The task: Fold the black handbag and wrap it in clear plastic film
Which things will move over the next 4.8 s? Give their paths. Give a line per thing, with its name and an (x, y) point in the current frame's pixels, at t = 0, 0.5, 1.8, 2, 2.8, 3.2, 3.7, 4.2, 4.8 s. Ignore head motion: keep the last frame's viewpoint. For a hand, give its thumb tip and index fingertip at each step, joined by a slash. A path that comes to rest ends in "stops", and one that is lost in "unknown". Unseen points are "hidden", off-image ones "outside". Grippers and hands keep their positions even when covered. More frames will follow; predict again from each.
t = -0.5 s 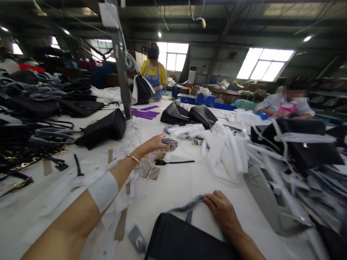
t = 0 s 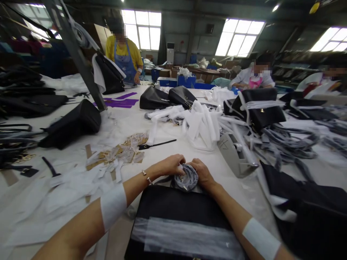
coiled plastic-wrapped shoulder strap: (186, 177) (190, 182) (187, 177) stops
brown paper tie strip: hidden hidden hidden hidden (192, 154) (194, 161) (196, 166) (194, 171) (191, 172)
left hand: (183, 175)/(185, 165) (185, 174)/(187, 171) (154, 162)/(153, 165) (127, 176)/(118, 174) (183, 164)/(183, 164) (188, 170)/(187, 173) (184, 171)/(187, 168) (184, 168)/(185, 167) (189, 166)/(187, 164)
right hand: (189, 169)/(184, 169) (191, 166)/(187, 166) (187, 170)/(187, 165) (187, 169)/(187, 165) (188, 169)/(185, 165) (190, 171)/(185, 160) (197, 165)/(194, 164) (192, 173)/(191, 173) (193, 171)/(186, 167)

